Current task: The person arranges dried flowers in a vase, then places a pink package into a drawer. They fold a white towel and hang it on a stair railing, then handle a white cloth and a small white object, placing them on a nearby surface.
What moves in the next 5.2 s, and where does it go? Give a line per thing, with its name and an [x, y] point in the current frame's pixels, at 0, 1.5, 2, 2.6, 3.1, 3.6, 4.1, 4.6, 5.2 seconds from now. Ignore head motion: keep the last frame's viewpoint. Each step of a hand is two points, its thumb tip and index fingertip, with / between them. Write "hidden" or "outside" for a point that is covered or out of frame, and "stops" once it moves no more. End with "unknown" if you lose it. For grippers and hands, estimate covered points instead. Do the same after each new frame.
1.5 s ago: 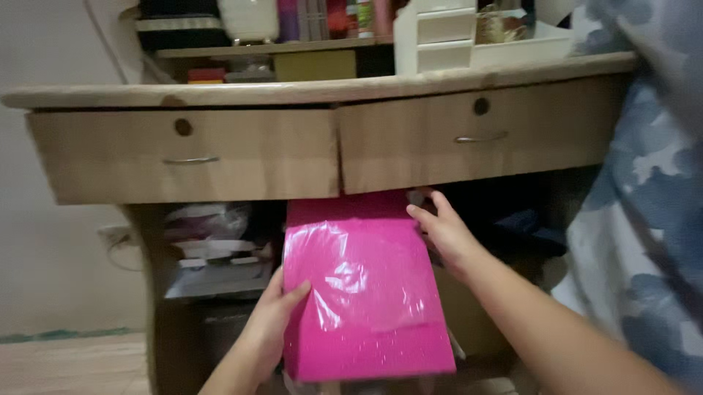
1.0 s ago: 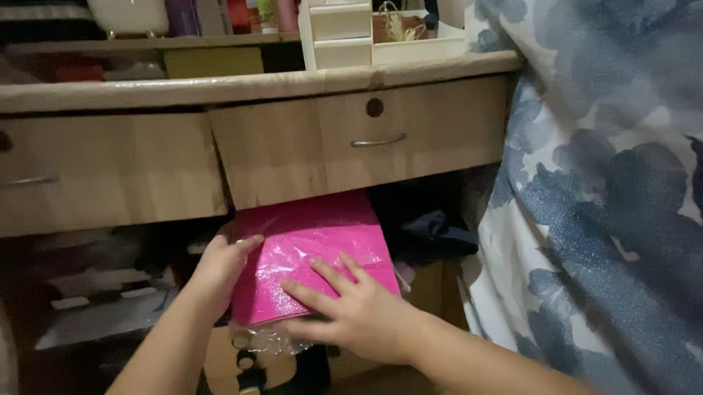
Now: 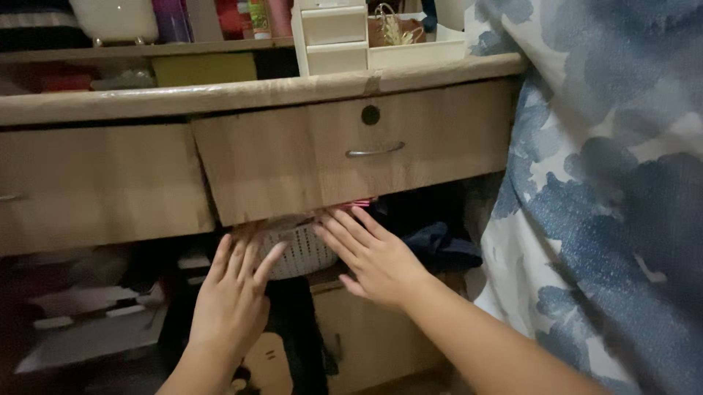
left hand: [263, 291]/[282, 233] outside unknown
right hand: [339, 278]/[328, 224] outside unknown

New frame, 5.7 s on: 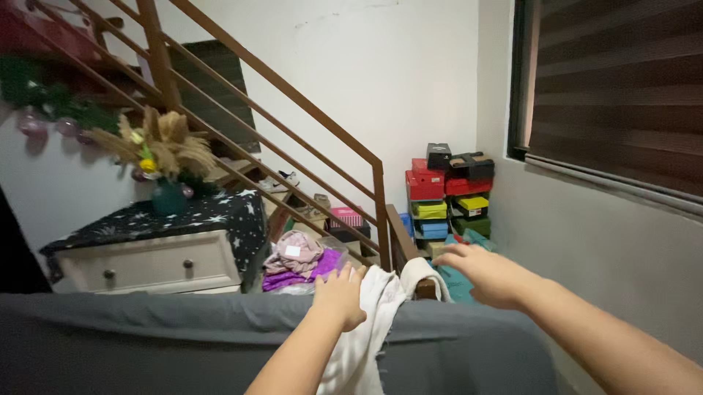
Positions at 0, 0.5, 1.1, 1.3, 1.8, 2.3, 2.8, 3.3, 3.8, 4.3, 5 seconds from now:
large white towel: [362, 335] [362, 335] [362, 335] [358, 311] [387, 295] [440, 303] [439, 298] [450, 292] [466, 298] [459, 374] outside
left hand: [362, 318]/[361, 265] [372, 299]/[366, 263] [361, 309]/[350, 273] [342, 306]/[332, 291] [376, 234]/[386, 240] [398, 233]/[391, 225] [388, 237]/[383, 235] [409, 249]/[404, 251] [385, 298]/[386, 284] [289, 320]/[293, 309] [244, 334]/[243, 327]
right hand: [482, 289]/[434, 262] [448, 268]/[416, 256] [421, 284]/[408, 260] [422, 291]/[412, 261] [379, 278]/[375, 267] [428, 269]/[429, 274] [466, 235]/[465, 238] [465, 214]/[472, 205] [507, 178]/[504, 176] [624, 233]/[623, 231] [653, 267]/[638, 260]

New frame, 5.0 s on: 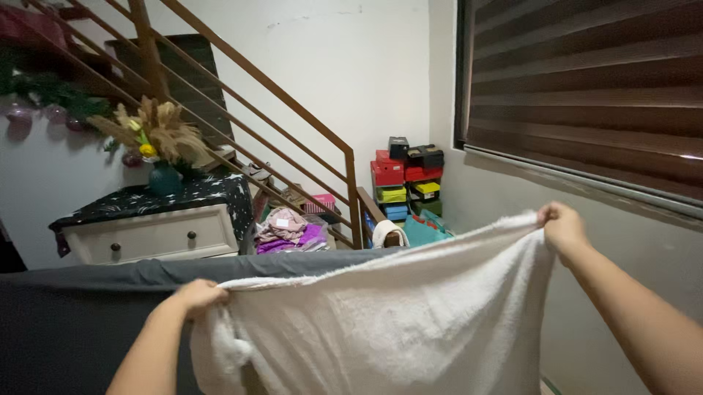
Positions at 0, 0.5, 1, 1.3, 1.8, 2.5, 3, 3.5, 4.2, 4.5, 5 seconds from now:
large white towel: [390, 327] [368, 338] [370, 318] [405, 291] [490, 245] [539, 236] [469, 211] [460, 189] [449, 199] [427, 199] [421, 202]
left hand: [228, 295]/[226, 292] [341, 262]/[345, 266] [349, 295]/[358, 270] [380, 276]/[377, 251] [428, 288]/[417, 265] [470, 203]/[468, 200] [462, 210]/[456, 185] [423, 188]/[427, 193] [426, 176]/[430, 171] [407, 206]/[410, 197] [386, 198]/[382, 195]
right hand: [545, 225]/[536, 220] [412, 251]/[407, 254] [384, 251]/[381, 251] [399, 220]/[393, 224] [495, 166]/[486, 169] [532, 172]/[529, 168] [472, 164]/[470, 162] [521, 150]/[518, 147] [442, 162]/[439, 158] [431, 161]/[425, 158] [443, 162]/[442, 161]

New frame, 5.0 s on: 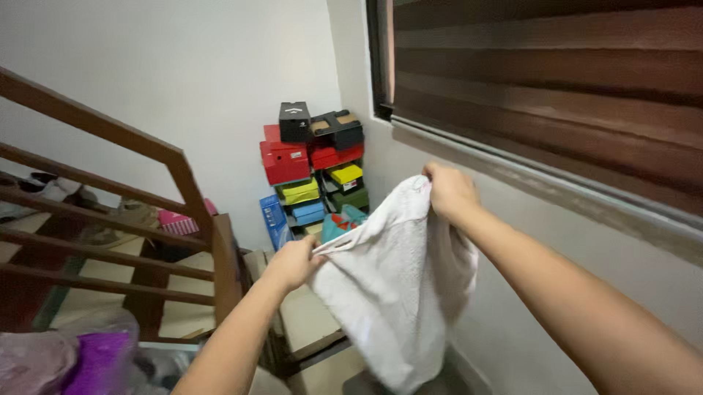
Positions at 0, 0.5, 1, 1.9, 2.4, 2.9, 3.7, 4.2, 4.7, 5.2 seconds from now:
large white towel: [398, 283] [397, 273] [208, 309] [226, 302] stops
small cream cloth: outside outside [298, 392] [295, 385] [284, 340] [379, 389] [468, 373] [438, 340] [411, 307] [422, 346]
left hand: [324, 258]/[316, 248] [358, 286]/[354, 288] [125, 330]/[107, 338] [297, 380]/[303, 362] [280, 297]/[289, 295] [354, 277]/[353, 259] [371, 257]/[362, 241] [368, 250]/[370, 251] [369, 255]/[354, 230] [409, 251]/[415, 242]
right hand: [431, 182]/[426, 176] [399, 164]/[398, 140] [218, 245]/[200, 215] [344, 358]/[331, 326] [349, 308]/[348, 294] [428, 365]/[404, 308] [498, 293]/[495, 291] [468, 248]/[460, 246] [422, 258]/[414, 249] [485, 310]/[418, 284]

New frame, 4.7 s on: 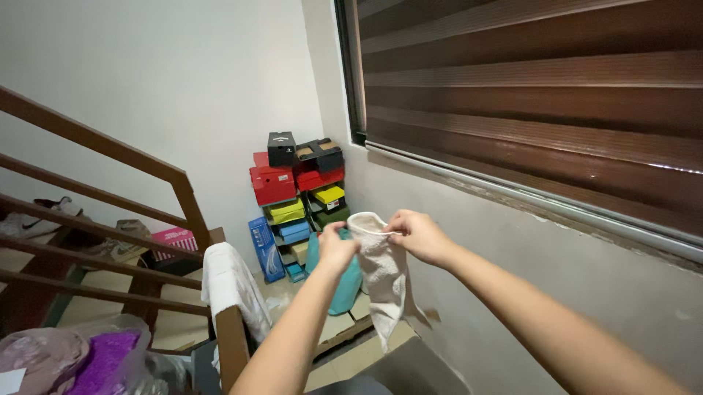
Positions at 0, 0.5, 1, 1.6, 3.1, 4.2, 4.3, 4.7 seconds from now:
small cream cloth: [382, 274] [390, 298] [413, 268] [263, 316] [320, 353] [323, 340] stops
left hand: [352, 246]/[340, 227] [383, 239]/[387, 232] [320, 266]/[323, 278] [232, 319]/[248, 325] [281, 327]/[281, 325] [294, 333]/[305, 350] [295, 335]/[306, 348] [285, 345]/[290, 322]
right hand: [391, 240]/[385, 234] [436, 273]/[388, 258] [381, 244]/[358, 222] [319, 252]/[303, 220] [317, 312]/[318, 300] [344, 331]/[345, 352] [344, 337]/[344, 357] [351, 335]/[340, 347]

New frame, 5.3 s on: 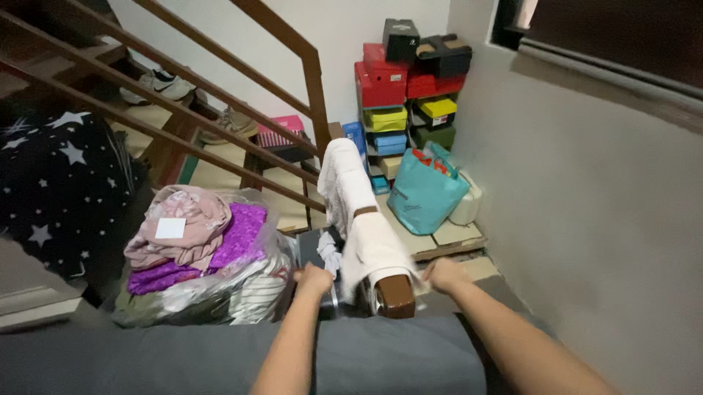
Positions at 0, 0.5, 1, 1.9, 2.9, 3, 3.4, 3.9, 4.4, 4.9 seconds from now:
small cream cloth: [377, 250] [408, 248] [422, 245] [422, 245] hidden hidden hidden hidden hidden hidden
crumpled white tissue: hidden hidden hidden hidden [356, 213] [356, 213] [356, 213] [356, 213] [356, 213] [351, 179]
left hand: [322, 272]/[314, 260] [391, 243]/[383, 233] [423, 183]/[412, 171] [443, 174]/[423, 168] [408, 171]/[393, 168] [406, 171]/[391, 169] [387, 170]/[374, 168] [355, 186]/[349, 184] [361, 196]/[348, 189] [356, 178]/[351, 178]
right hand: [430, 270]/[430, 273] [421, 233]/[411, 236] [492, 194]/[491, 194] [498, 148]/[488, 150] [425, 147]/[420, 144] [418, 149]/[412, 147] [395, 158]/[389, 156] [363, 166]/[359, 163] [367, 171]/[362, 168] [363, 161]/[359, 154]

